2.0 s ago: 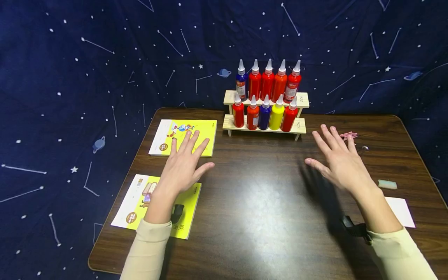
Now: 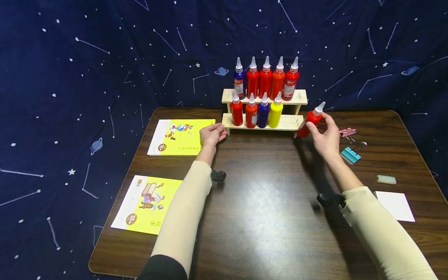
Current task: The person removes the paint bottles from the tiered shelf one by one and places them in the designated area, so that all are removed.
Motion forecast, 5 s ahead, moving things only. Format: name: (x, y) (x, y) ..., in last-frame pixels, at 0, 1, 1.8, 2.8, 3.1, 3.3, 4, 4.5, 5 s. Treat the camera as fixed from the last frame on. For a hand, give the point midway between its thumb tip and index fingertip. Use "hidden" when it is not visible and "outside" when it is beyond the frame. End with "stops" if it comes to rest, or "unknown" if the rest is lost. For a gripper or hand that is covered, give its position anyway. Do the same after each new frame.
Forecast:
red paint bottle: (311, 121) (322, 132) stops
yellow paint bottle: (275, 114) (275, 114) (275, 114) (276, 115) (282, 126) (299, 137) (331, 144) stops
right hand: (302, 118) (314, 129) (279, 114) (267, 113) (274, 124) (290, 135) (322, 142) (323, 141) (309, 127)

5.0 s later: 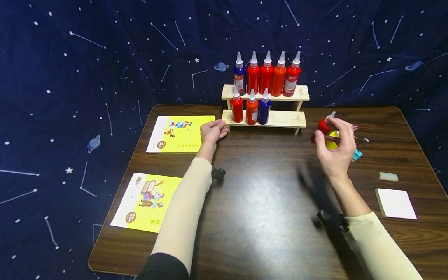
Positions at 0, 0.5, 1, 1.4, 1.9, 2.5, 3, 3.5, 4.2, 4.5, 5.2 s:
dark blue paint bottle: (264, 110) (264, 110) (264, 110) (265, 113) (289, 137) (341, 157) stops
right hand: (312, 125) (262, 113) (255, 108) (255, 114) (280, 137) (330, 158) (330, 155) (345, 139) (253, 116) (246, 109) (248, 113)

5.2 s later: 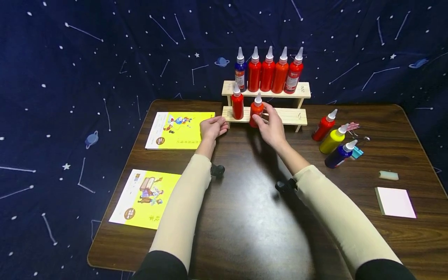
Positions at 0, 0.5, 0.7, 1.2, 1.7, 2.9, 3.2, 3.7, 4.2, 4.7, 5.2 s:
orange paint bottle: (256, 113) (302, 149) (322, 168) (348, 173) (339, 172) stops
red paint bottle: (237, 105) (237, 105) (237, 105) (237, 105) (237, 105) (237, 105) (236, 103) (242, 111) (303, 136) (309, 133) (306, 134)
right hand: (248, 110) (293, 148) (313, 165) (337, 171) (350, 168) (234, 104) (227, 97) (236, 107) (296, 131) (304, 129) (306, 125)

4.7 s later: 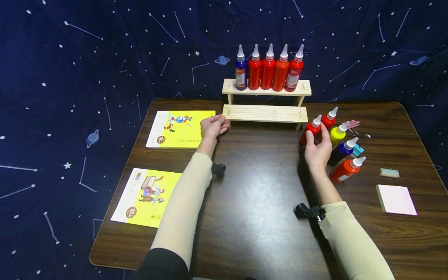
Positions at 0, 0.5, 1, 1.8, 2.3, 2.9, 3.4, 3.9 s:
red paint bottle with label: (295, 72) (295, 72) (295, 72) (295, 72) (296, 74) (293, 123) (318, 146) (319, 142)
right hand: (305, 127) (307, 123) (302, 88) (286, 67) (286, 71) (285, 120) (307, 145) (311, 141)

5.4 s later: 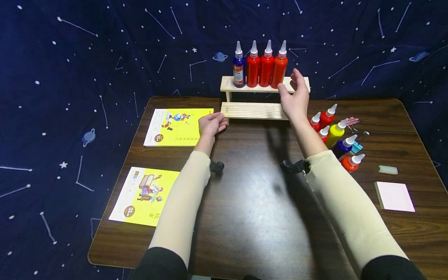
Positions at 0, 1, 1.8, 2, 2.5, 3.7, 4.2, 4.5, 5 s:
orange paint bottle: (279, 68) (279, 73) (293, 139) (307, 152) (322, 155) hidden (326, 151) stops
right hand: (277, 78) (270, 72) (284, 139) (298, 151) (313, 154) (300, 119) (266, 86) (262, 71) (257, 64)

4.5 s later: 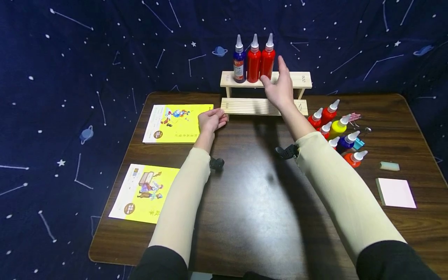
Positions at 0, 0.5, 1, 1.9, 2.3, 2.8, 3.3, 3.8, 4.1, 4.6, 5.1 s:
red paint bottle: (267, 61) (266, 63) (270, 88) (334, 169) (333, 167) (341, 165) stops
red paint bottle: (253, 63) (253, 63) (253, 63) (253, 63) (253, 63) (253, 63) (253, 63) (253, 63) (253, 63) (254, 64) (260, 73)
right hand: (263, 66) (258, 59) (261, 85) (323, 165) (323, 162) (336, 155) (281, 115) (253, 75) (249, 61) (245, 60) (253, 71)

